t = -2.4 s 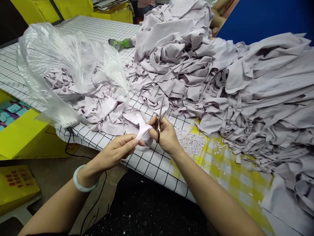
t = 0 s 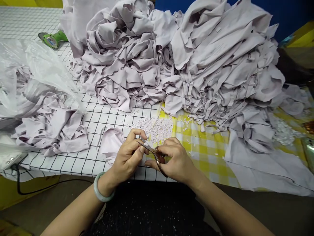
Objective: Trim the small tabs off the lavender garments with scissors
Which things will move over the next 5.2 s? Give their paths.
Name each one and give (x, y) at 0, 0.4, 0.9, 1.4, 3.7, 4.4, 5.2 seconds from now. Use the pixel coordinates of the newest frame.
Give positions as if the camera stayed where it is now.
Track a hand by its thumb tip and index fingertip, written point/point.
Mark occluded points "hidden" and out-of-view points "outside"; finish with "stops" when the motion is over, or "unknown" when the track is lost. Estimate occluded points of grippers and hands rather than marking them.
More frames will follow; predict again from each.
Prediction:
metal scissors: (155, 152) (171, 147) (123, 161) outside (117, 144) (143, 157) (155, 155)
lavender garment: (112, 144) (121, 143) (114, 161) hidden hidden hidden hidden
lavender garment: hidden hidden hidden (117, 104) (109, 163) (95, 157) (108, 155)
left hand: (144, 147)/(149, 156) (156, 141)/(158, 151) (117, 151)/(118, 150) (123, 106)/(122, 101) (117, 151)/(122, 153) (128, 152)/(135, 160) (146, 149)/(150, 158)
right hand: (145, 161)/(162, 163) (162, 152)/(177, 158) (126, 163)/(123, 156) (204, 32)/(240, 6) (102, 157)/(109, 144) (131, 172)/(149, 166) (143, 161)/(161, 166)

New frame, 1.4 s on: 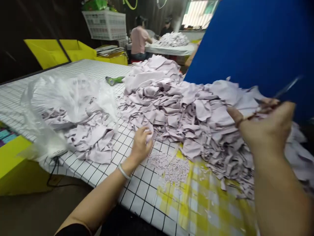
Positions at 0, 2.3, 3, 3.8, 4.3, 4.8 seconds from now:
metal scissors: (272, 102) (137, 167) (158, 189) (169, 192) (184, 201) (144, 191)
lavender garment: (146, 133) (130, 182) (127, 172) (134, 175) (140, 186) (127, 181)
left hand: (150, 136)/(151, 132) (141, 173)/(143, 177) (152, 178)/(155, 189) (165, 182)/(166, 192) (129, 167)/(136, 167) (129, 167)/(129, 169)
right hand: (223, 106)/(251, 98) (124, 174)/(131, 164) (147, 199)/(162, 202) (158, 194)/(173, 208) (169, 196)/(178, 193) (130, 189)/(139, 183)

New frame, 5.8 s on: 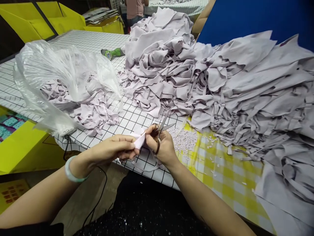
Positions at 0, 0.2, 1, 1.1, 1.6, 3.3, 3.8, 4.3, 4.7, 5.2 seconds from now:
metal scissors: (160, 132) (153, 128) (172, 151) (173, 151) (180, 152) hidden (203, 135) (185, 141) (169, 139) (171, 131)
lavender garment: (140, 144) (142, 150) (143, 141) (144, 141) (148, 140) hidden hidden hidden hidden hidden
lavender garment: hidden hidden hidden hidden hidden hidden (120, 132) (120, 129) (126, 125) (150, 139)
left hand: (136, 148)/(137, 154) (143, 145)/(144, 155) (163, 142)/(169, 152) (164, 142)/(169, 153) (173, 144)/(179, 153) (124, 94)/(121, 88) (121, 131)/(122, 129) (121, 106)/(121, 107) (119, 118)/(125, 120) (144, 127)/(144, 136)
right hand: (145, 136)/(148, 133) (137, 134)/(141, 132) (161, 157)/(175, 159) (162, 158)/(175, 159) (169, 156)/(186, 165) unknown

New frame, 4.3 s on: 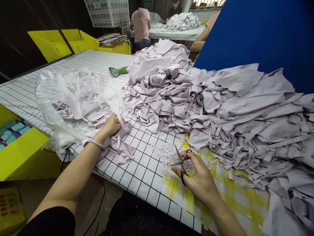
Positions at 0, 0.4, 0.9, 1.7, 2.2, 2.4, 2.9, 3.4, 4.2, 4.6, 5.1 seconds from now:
metal scissors: (182, 162) (165, 160) (167, 151) (148, 148) (157, 162) (155, 170) (169, 177) (175, 177) (203, 171) (158, 174) (179, 175)
lavender garment: (119, 143) (123, 144) (146, 158) (138, 158) (140, 166) (132, 159) (138, 158) (142, 157) (149, 174) (144, 171) (150, 175)
left hand: (122, 120)/(122, 121) (117, 137)/(122, 139) (141, 145)/(141, 154) unknown
right hand: (174, 166)/(180, 155) (150, 164)/(159, 154) (155, 151)/(162, 148) (145, 156)/(144, 151) (142, 163)/(149, 163) (141, 174)/(147, 170) (157, 186)/(175, 191) (163, 183)/(183, 192) (185, 169)/(195, 168) (151, 178)/(157, 177) (162, 178)/(170, 177)

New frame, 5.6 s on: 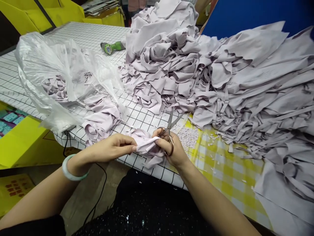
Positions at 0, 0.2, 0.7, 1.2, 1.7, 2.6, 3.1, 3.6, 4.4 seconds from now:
metal scissors: (168, 131) (157, 131) (175, 149) (182, 151) (188, 152) (182, 116) hidden (291, 91) (137, 116)
lavender garment: (148, 146) (150, 155) (144, 138) (146, 138) (148, 139) (116, 98) (294, 67) outside hidden
left hand: (139, 147)/(136, 155) (148, 146)/(148, 157) (165, 136)/(169, 145) (174, 142)/(177, 149) (183, 144)/(186, 151) unknown
right hand: (153, 140)/(153, 138) (145, 138)/(147, 140) (165, 155)/(176, 157) (172, 157)/(189, 162) (178, 153)/(196, 165) (158, 124)/(162, 116) outside (253, 92)/(279, 79) (126, 132)/(131, 124)

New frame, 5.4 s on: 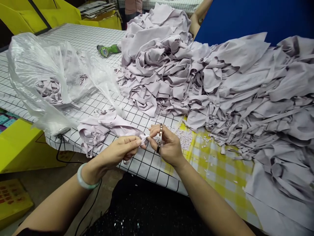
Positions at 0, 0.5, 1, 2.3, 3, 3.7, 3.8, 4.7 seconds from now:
metal scissors: (160, 138) (158, 148) (166, 147) (175, 153) (201, 147) (150, 130) (147, 134) (177, 156)
lavender garment: (123, 129) (118, 128) (126, 134) (137, 137) (145, 150) (139, 149) (137, 149) (140, 146)
left hand: (142, 139)/(144, 148) (150, 145)/(155, 151) (158, 140)/(163, 147) (171, 145)/(175, 153) (129, 138)/(133, 136) (135, 141)/(139, 150) (142, 133)/(145, 145) (173, 149)/(174, 159)
right hand: (149, 139)/(152, 139) (146, 149)/(149, 147) (154, 153)/(160, 147) (165, 157)/(182, 164) (184, 147)/(189, 145) (136, 137)/(138, 137) (135, 140)/(137, 142) (164, 162)/(181, 167)

